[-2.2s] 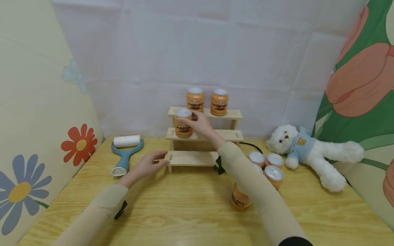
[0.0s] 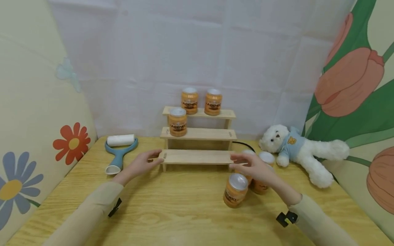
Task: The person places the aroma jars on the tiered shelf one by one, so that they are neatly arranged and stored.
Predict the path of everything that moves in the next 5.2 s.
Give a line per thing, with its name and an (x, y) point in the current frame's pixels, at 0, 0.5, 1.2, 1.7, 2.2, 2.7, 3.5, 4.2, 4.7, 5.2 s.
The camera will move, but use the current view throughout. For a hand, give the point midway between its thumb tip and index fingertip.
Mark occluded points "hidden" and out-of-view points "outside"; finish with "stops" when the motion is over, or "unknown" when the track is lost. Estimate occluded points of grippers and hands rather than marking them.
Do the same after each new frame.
orange aroma jar with white lid: (236, 191) (236, 191) (229, 190) (228, 188) (222, 192) (221, 191) (224, 178) (219, 152) (211, 134) (205, 126)
right hand: (217, 159) (224, 171) (215, 178) (213, 177) (208, 180) (209, 184) (212, 169) (206, 141) (198, 125) (192, 116)

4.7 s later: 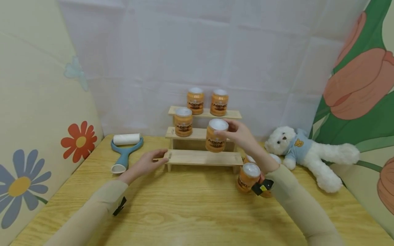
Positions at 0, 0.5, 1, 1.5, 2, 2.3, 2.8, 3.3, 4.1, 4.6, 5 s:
orange aroma jar with white lid: (217, 135) (211, 127) (209, 126) (207, 125) stops
right hand: (204, 126) (198, 117) (196, 117) (196, 116) (196, 115) (196, 115) (195, 115) (201, 119) (221, 140) (232, 155) (243, 160)

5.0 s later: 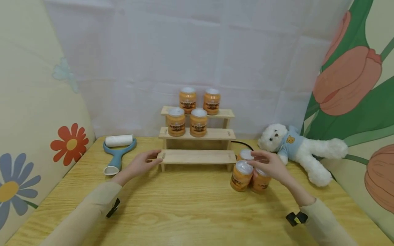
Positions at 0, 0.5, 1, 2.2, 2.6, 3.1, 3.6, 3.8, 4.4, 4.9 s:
orange aroma jar with white lid: (260, 178) (260, 178) (261, 179) (265, 181) (270, 169) (260, 158) (247, 154) (243, 153) (234, 143) (227, 132)
right hand: (236, 157) (244, 164) (245, 167) (253, 170) (258, 159) (247, 146) (233, 145) (230, 143) (222, 134) (214, 124)

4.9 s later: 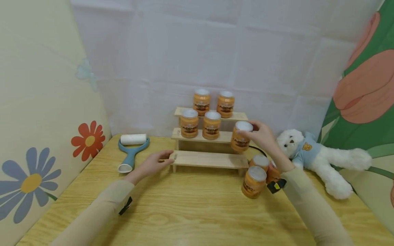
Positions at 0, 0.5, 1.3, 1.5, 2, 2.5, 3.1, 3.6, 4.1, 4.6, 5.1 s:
orange aroma jar with white lid: (241, 137) (235, 132) (235, 129) stops
right hand: (227, 127) (224, 121) (221, 120) (221, 120) (221, 119) (221, 119) (227, 121) (239, 138) (242, 155) (241, 166) (239, 169)

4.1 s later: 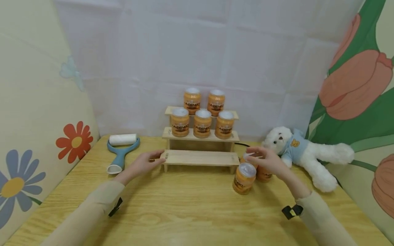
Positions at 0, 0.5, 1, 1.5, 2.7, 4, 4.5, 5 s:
orange aroma jar with white lid: (244, 178) (244, 178) (243, 180) (244, 181) (240, 184) (210, 166) (195, 158) (184, 156)
right hand: (233, 153) (232, 164) (230, 167) (231, 170) (227, 174) (195, 156) (181, 148) (170, 145)

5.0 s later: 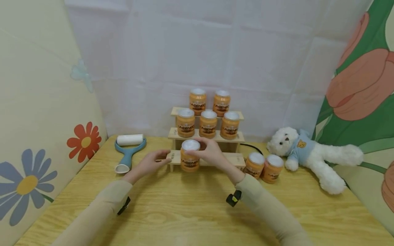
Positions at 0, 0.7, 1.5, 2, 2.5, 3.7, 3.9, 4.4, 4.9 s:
orange aroma jar with white lid: (190, 156) (186, 151) (185, 148) stops
right hand: (176, 145) (172, 143) (171, 141) (171, 140) (171, 141) (218, 142) (226, 144) (245, 147) (254, 151)

